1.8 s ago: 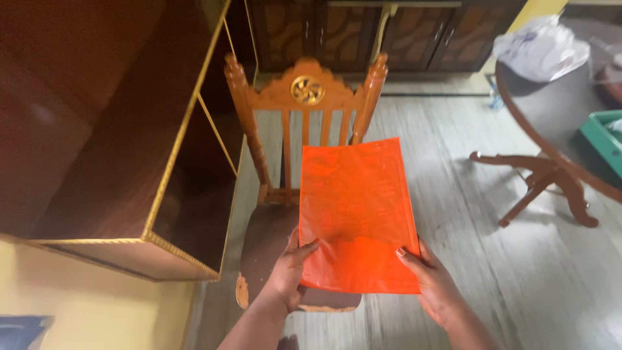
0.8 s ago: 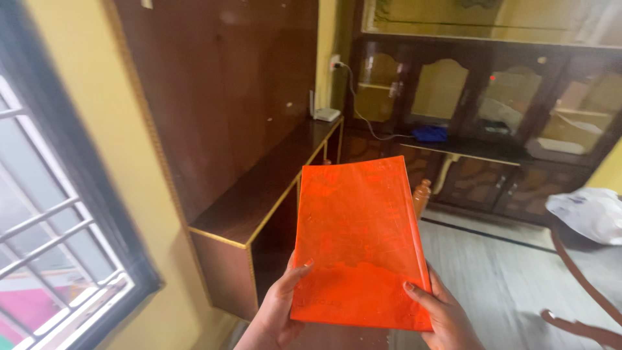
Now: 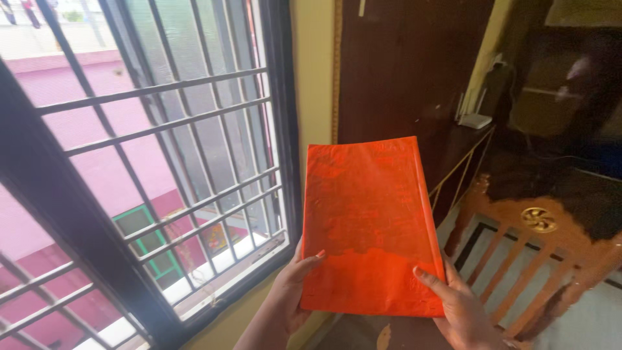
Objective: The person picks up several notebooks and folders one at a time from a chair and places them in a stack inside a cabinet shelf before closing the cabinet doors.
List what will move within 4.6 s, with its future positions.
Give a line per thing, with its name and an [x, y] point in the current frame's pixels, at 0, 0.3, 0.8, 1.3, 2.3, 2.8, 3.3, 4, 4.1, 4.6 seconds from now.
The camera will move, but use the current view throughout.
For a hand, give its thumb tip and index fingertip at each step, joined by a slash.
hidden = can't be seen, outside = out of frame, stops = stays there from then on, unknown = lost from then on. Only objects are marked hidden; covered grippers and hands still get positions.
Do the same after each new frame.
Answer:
large plain orange notebook: [369, 226] [342, 217] [292, 212] [229, 255] hidden hidden hidden hidden hidden hidden
left hand: [320, 257]/[317, 225] [297, 251]/[299, 232] [270, 260]/[257, 241] [208, 338]/[197, 314] unknown
right hand: [423, 262]/[426, 252] [396, 251]/[395, 241] [349, 244]/[340, 236] [302, 266]/[283, 242] outside unknown

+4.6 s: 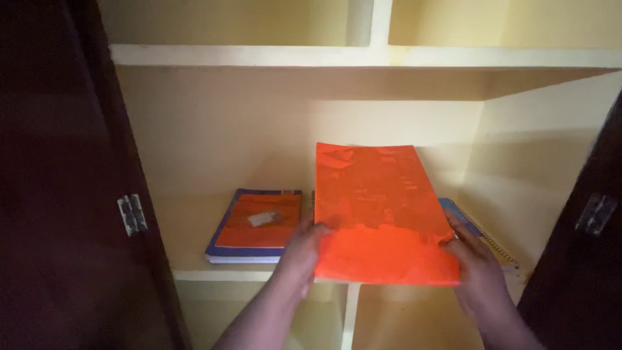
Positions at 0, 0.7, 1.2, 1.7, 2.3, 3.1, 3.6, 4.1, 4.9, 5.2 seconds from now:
large plain orange notebook: [375, 206] [387, 164] [377, 171] [371, 178] [344, 180] stops
small orange notebook with white label: [261, 220] [261, 220] [261, 220] [261, 220] [261, 220] [254, 215] [249, 218] [242, 233] [238, 226] [244, 183]
left hand: [330, 231]/[332, 214] [341, 163]/[351, 166] [344, 182]/[346, 187] [321, 177]/[320, 180] [263, 192]/[261, 197] [235, 234]/[213, 229] [219, 232]/[205, 230] [213, 245]/[205, 262] [192, 243]/[200, 248] [194, 199]/[204, 204]
right hand: [447, 243]/[439, 216] [424, 173]/[416, 169] [413, 180]/[408, 179] [412, 183]/[406, 185] [355, 156]/[347, 146] [271, 235]/[274, 220] [270, 254]/[264, 236] [271, 262]/[265, 258] [278, 228]/[268, 233] [292, 192]/[281, 195]

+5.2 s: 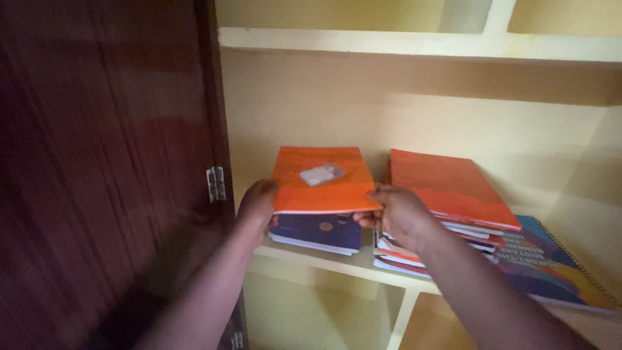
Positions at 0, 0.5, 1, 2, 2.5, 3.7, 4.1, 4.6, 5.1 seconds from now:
small orange notebook with white label: [323, 177] [405, 149] [460, 159] [453, 184] stops
blue notebook: [318, 227] [318, 227] [318, 227] [318, 227] [318, 227] [319, 211] [320, 204] [322, 165] [407, 150]
left hand: [274, 186]/[281, 191] [351, 146]/[354, 158] [410, 153]/[406, 165] [404, 167]/[387, 184] [331, 192]/[316, 191] [282, 215]/[277, 218] [284, 197]/[287, 200] [275, 159]/[278, 160] [357, 142]/[361, 146]
right hand: [372, 192]/[360, 194] [454, 166]/[442, 165] [507, 178]/[499, 180] [507, 186]/[515, 178] [395, 178]/[393, 168] [354, 222]/[352, 222] [352, 216]/[350, 216] [360, 179]/[358, 180] [448, 161]/[445, 160]

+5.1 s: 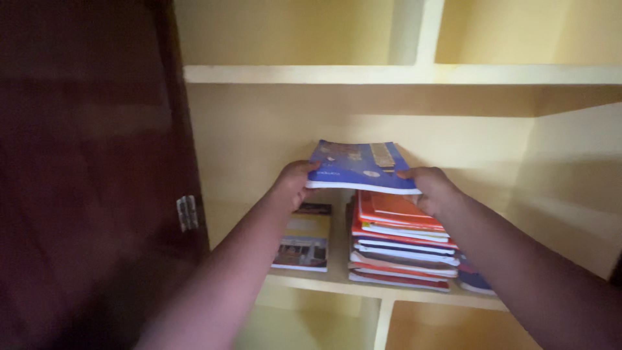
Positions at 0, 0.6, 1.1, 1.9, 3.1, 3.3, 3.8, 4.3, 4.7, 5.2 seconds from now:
blue notebook: [361, 165] [421, 185] [415, 191] [403, 204] stops
yellow notebook with building picture: [305, 236] [305, 236] [305, 236] [305, 236] [289, 234] [285, 231] [278, 199] [319, 164] [383, 166] [416, 179]
left hand: [318, 162]/[322, 165] [379, 185]/[381, 191] [370, 194]/[371, 201] [289, 205]/[294, 208] [267, 238]/[268, 240] [261, 235]/[263, 240] [252, 201]/[257, 207] [289, 168]/[291, 171] [351, 168]/[352, 172] [381, 183]/[383, 187]
right hand: [399, 173]/[398, 172] [456, 197]/[453, 198] [454, 198]/[458, 194] [350, 201]/[347, 186] [317, 248]/[320, 244] [319, 243]/[317, 234] [314, 211]/[309, 196] [358, 170]/[352, 158] [426, 171]/[421, 159] [459, 186]/[454, 172]

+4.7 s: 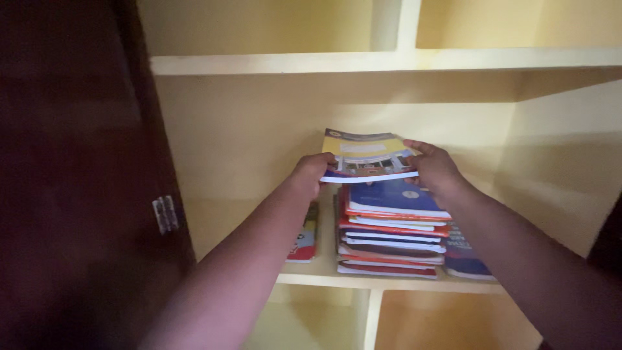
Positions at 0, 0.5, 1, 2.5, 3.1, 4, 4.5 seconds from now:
yellow notebook with building picture: [366, 156] [400, 168] [397, 174] [391, 186] stops
red and grey Balaji notebook: [305, 234] [305, 234] [305, 234] [305, 234] [269, 229] [268, 226] [271, 200]
left hand: [335, 159]/[336, 162] [365, 172]/[368, 176] [368, 182]/[367, 188] [257, 214]/[250, 215] [267, 237]/[257, 237] [252, 235]/[247, 240] [251, 209]/[255, 212]
right hand: [410, 159]/[405, 146] [443, 173]/[437, 159] [438, 186]/[435, 171] [287, 221]/[289, 210] [301, 246]/[304, 239] [295, 232]/[303, 212] [302, 207]/[307, 190]

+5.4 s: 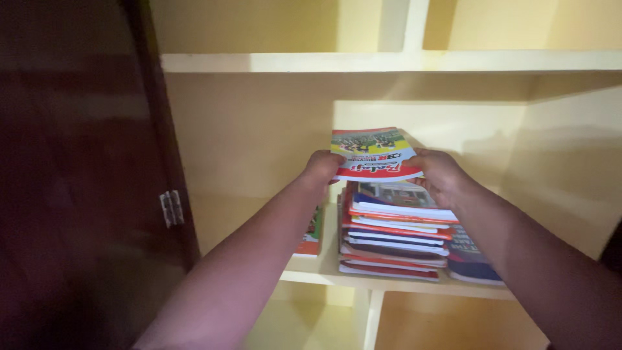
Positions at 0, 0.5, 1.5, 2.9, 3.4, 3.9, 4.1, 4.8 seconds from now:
red and grey Balaji notebook: [373, 154] [411, 170] [388, 184] stops
orange and green notebook with photo cover: [310, 233] [310, 233] [310, 233] [285, 227] [279, 228] [276, 217] [275, 201] [341, 156]
left hand: [344, 158]/[347, 157] [382, 175]/[380, 174] [354, 165]/[338, 157] [270, 229]/[258, 234] [256, 229]/[250, 236] [250, 230]/[251, 236] [257, 214]/[248, 207] [312, 160]/[305, 154]
right hand: [404, 161]/[398, 155] [440, 180]/[433, 175] [408, 164]/[415, 154] [310, 236]/[310, 240] [314, 231]/[312, 231] [304, 222]/[297, 217] [304, 207]/[296, 202] [372, 162]/[365, 163]

